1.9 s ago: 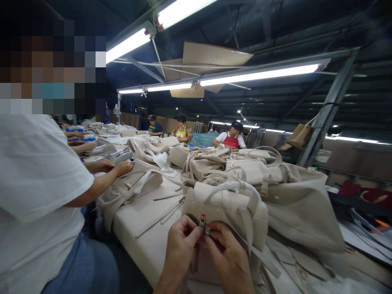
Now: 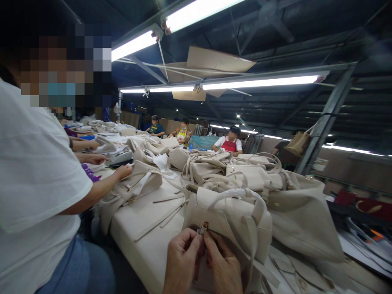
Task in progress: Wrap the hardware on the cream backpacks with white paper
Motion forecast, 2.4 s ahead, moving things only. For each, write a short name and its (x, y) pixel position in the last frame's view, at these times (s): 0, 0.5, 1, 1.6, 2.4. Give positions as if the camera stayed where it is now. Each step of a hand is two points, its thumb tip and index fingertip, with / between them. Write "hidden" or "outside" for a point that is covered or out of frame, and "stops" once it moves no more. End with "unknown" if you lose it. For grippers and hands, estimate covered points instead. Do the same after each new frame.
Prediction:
small white wrapping paper: (202, 233) (202, 233) (201, 234) (202, 242) (200, 251)
left hand: (203, 235)/(201, 250) (202, 233)/(201, 249) (202, 235)/(201, 252) (201, 236)/(201, 251) (199, 242)/(199, 254)
right hand: (204, 235)/(201, 232) (204, 237)/(205, 231) (205, 237)/(203, 234) (203, 242)/(200, 240) (203, 241)/(202, 248)

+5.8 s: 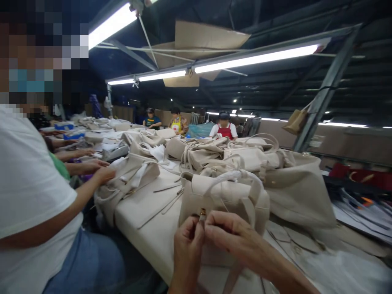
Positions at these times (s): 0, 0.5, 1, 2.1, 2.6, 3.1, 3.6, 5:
left hand: (204, 221)/(204, 234) (201, 221)/(202, 233) (202, 227)/(203, 213) (197, 227)/(200, 221) (198, 222)/(198, 218) (200, 227)/(201, 223) (199, 230)/(192, 224) (195, 237)/(203, 237)
right hand: (205, 234)/(213, 247) (208, 221)/(212, 234) (206, 220)/(211, 234) (201, 220)/(211, 236) (203, 224)/(205, 236) (201, 225)/(211, 240) (209, 224)/(204, 231) (200, 225)/(205, 237)

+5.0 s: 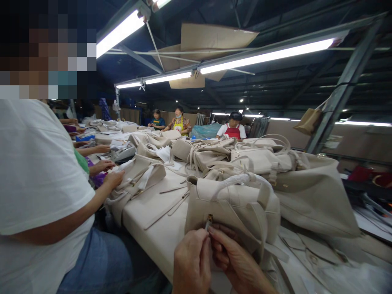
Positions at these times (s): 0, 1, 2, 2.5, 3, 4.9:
small white wrapping paper: (208, 227) (207, 230) (205, 236) (208, 230) (211, 232) hidden
left hand: (205, 241)/(212, 240) (204, 232)/(210, 229) (209, 247)/(209, 228) (209, 229)/(207, 240) (218, 241)/(211, 246) unknown
right hand: (210, 228)/(215, 241) (210, 229)/(211, 242) (210, 226)/(218, 245) (217, 230)/(220, 250) (223, 243)/(222, 265) unknown

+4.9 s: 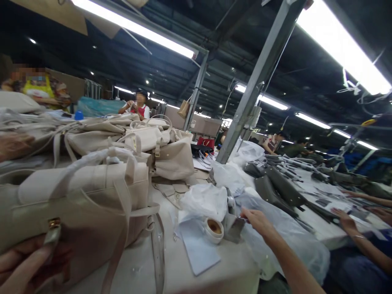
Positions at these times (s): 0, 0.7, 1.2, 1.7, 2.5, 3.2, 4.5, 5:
cream backpack: hidden hidden (75, 224) (72, 223) (77, 224) (75, 225) (65, 226) (14, 239)
small white wrapping paper: hidden hidden (47, 250) (43, 250) (44, 254) (41, 255) (54, 253) hidden

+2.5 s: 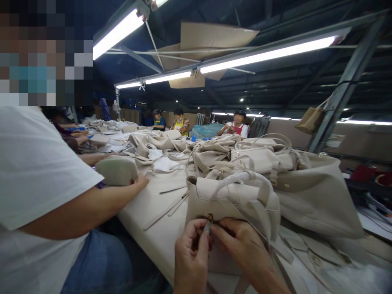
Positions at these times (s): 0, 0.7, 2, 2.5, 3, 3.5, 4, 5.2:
cream backpack: (233, 222) (233, 222) (230, 220) (220, 215) (203, 219) (173, 147) (183, 169) (188, 171)
cream backpack: hidden hidden hidden hidden hidden (231, 188) (231, 188) (242, 190)
left hand: (210, 228)/(209, 226) (205, 229)/(201, 234) (184, 226)/(183, 218) unknown
right hand: (210, 224)/(214, 240) (216, 231)/(222, 244) (248, 204)/(238, 196) (230, 154)/(230, 164) (232, 143)/(236, 148) (203, 87)/(202, 91) (213, 160)/(213, 162) (256, 158)/(255, 168)

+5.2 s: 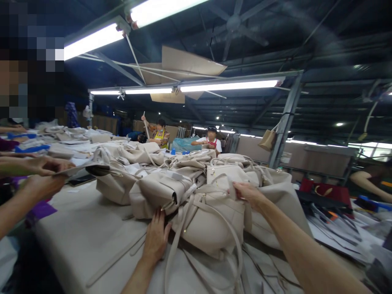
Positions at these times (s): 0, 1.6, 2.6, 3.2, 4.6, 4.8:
cream backpack: (214, 219) (252, 288) outside outside outside outside
left hand: (166, 223)/(164, 210) (220, 248)/(220, 241) (220, 271)/(213, 274) (238, 284)/(229, 290) (235, 279)/(228, 282) (235, 279)/(226, 277)
right hand: (228, 180)/(227, 190) (272, 220)/(278, 240) (316, 269)/outside (316, 259)/(296, 268) outside outside

